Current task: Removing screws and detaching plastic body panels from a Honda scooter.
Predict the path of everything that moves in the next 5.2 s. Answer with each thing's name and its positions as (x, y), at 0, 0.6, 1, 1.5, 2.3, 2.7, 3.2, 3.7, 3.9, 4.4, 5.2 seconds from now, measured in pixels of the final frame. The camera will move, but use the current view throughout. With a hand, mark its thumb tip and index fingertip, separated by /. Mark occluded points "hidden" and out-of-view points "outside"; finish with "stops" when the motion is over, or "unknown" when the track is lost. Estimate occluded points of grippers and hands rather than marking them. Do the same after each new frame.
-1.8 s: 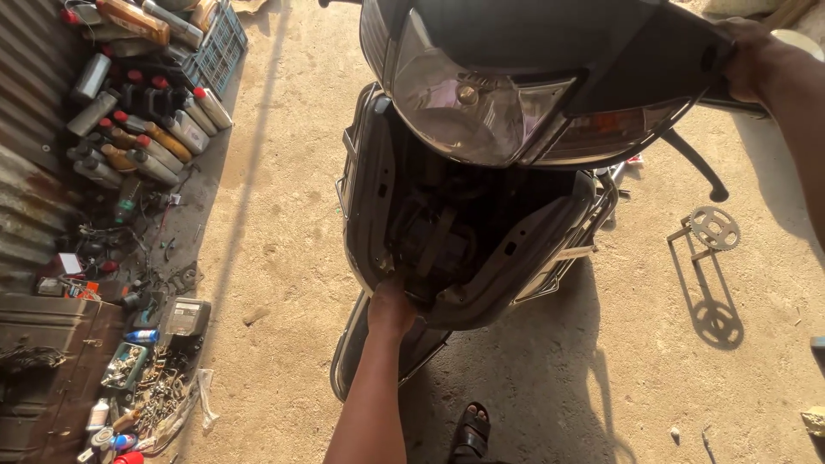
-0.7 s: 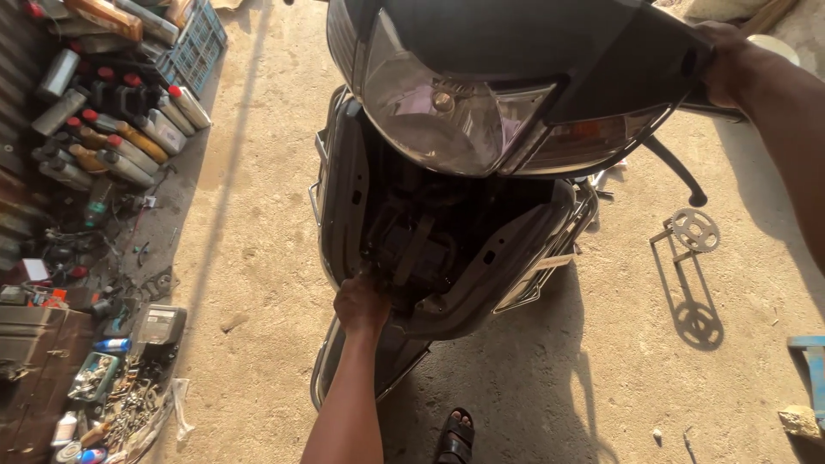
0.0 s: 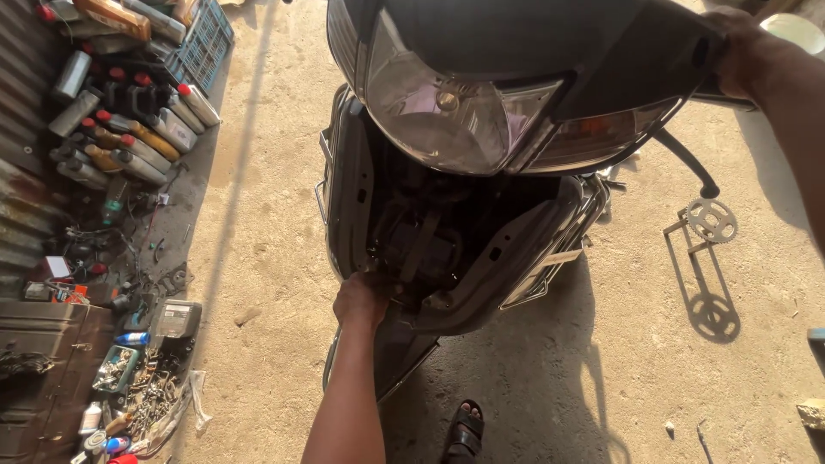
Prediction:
small dark metal tool: (383, 281) (380, 282) hidden hidden (391, 308) (390, 297) (392, 297) (391, 293) (394, 292) (376, 327) (348, 383)
left hand: (399, 286)/(386, 283) (399, 288)/(385, 282) (354, 304)/(352, 302) (333, 329)/(368, 310) (393, 290)/(396, 279) (409, 291)/(395, 286) (414, 294)/(400, 289) (412, 291)/(400, 287) (416, 292)/(401, 289) (389, 320)/(384, 326) (354, 379)/(354, 389)
right hand: (702, 13)/(676, 31) (678, 33)/(659, 51) (683, 11)/(669, 28) (690, 4)/(673, 18) (697, 21)/(678, 17) (693, 4)/(679, 22) (698, 11)/(683, 20) (713, 2)/(701, 12) (701, 7)/(693, 15) (631, 240)/(629, 234) (429, 292)/(441, 286)

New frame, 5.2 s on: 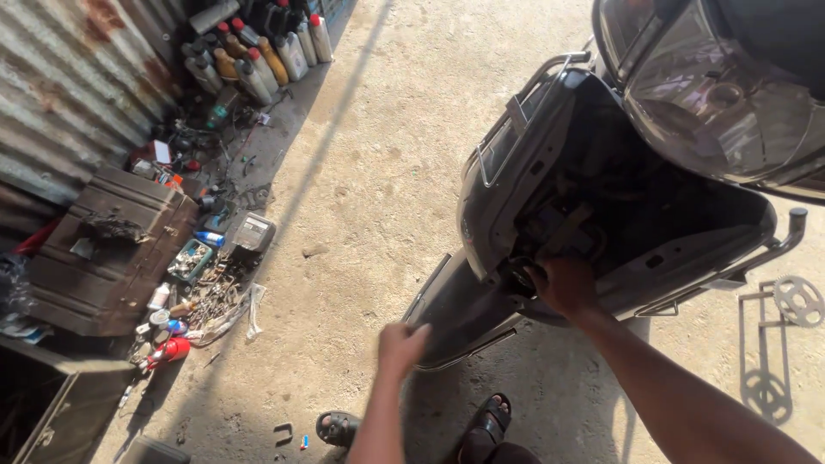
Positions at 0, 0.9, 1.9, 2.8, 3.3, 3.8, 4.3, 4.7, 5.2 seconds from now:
small dark metal tool: (419, 330) (502, 261) (493, 269) (492, 265) (483, 262) (486, 262) (485, 261) stops
left hand: (427, 327)/(422, 337) (520, 254)/(511, 267) (503, 262)/(506, 268) (511, 263)/(507, 256) (502, 263)/(499, 257) (503, 264)/(500, 258) (501, 266)/(499, 261) (505, 254)/(493, 252) (503, 261)/(498, 259)
right hand: (525, 272)/(536, 270) (534, 276)/(525, 270) (518, 278)/(514, 276) outside outside outside outside outside outside

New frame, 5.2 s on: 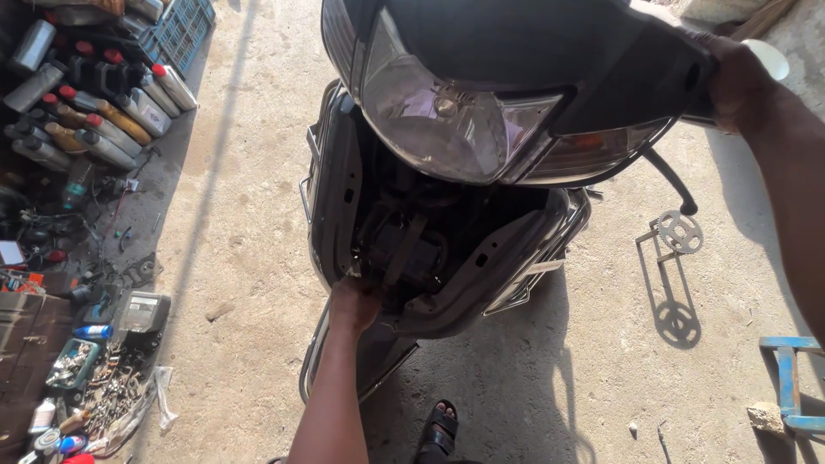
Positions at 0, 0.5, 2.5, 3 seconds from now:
small dark metal tool: (367, 285) (363, 295) outside outside
left hand: (382, 286)/(380, 285) (374, 295)/(374, 286) outside outside
right hand: (689, 47)/(664, 42) (695, 41)/(665, 40) (414, 260)/(395, 229) (208, 450)/(192, 418)

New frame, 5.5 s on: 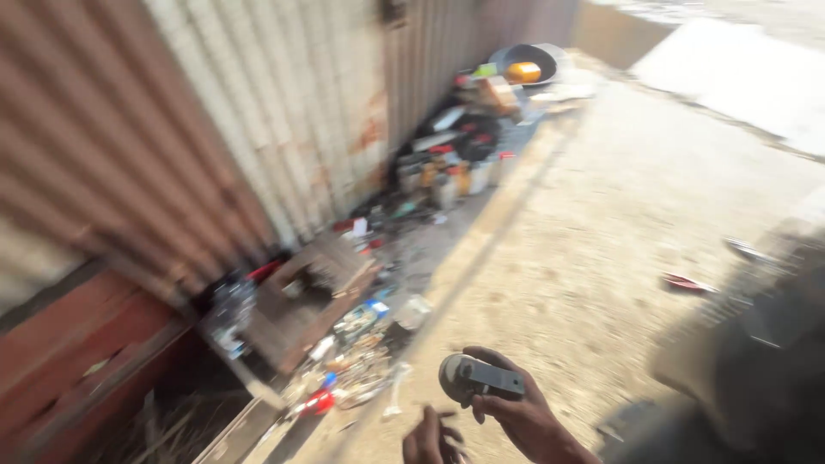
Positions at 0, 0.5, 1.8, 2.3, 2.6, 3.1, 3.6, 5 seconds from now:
round horn with metal bracket: (469, 378) outside (676, 441) (691, 449) (703, 459) (707, 459) (709, 458) (716, 463)
right hand: (479, 398)/(467, 353) outside/(671, 447) (691, 426)/(694, 438) (698, 433)/(686, 422) (698, 435)/(687, 421) (701, 429)/(698, 432) (711, 431)/(709, 438) (724, 447)/(718, 441)

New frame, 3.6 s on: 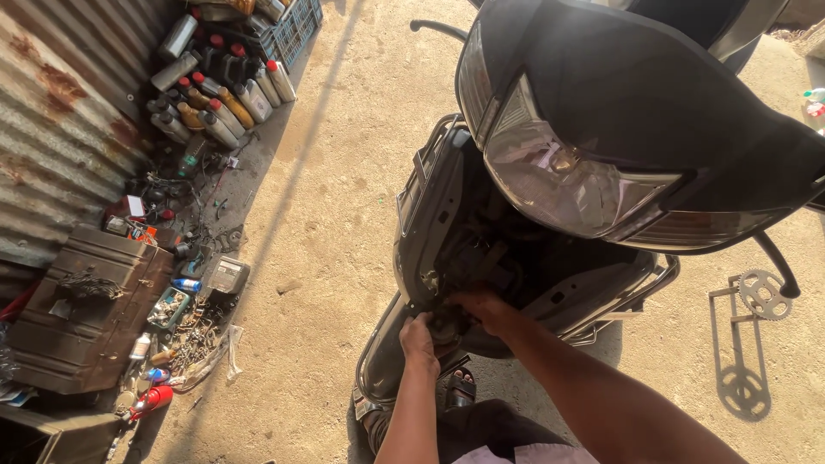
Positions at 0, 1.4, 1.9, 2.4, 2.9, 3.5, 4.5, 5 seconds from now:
left hand: (428, 311)/(429, 308) (435, 310)/(430, 307) (437, 313)/(428, 307) (435, 312)/(413, 322) (455, 344)/(439, 305) (457, 344)/(436, 327) (465, 344)/(442, 315) (465, 346)/(440, 310)
right hand: (448, 299)/(449, 304) (451, 311)/(453, 305) (454, 311)/(454, 305) (449, 317)/(448, 309) (451, 314)/(451, 309) (458, 307)/(458, 309) (455, 301)/(455, 290) (449, 305)/(447, 301)

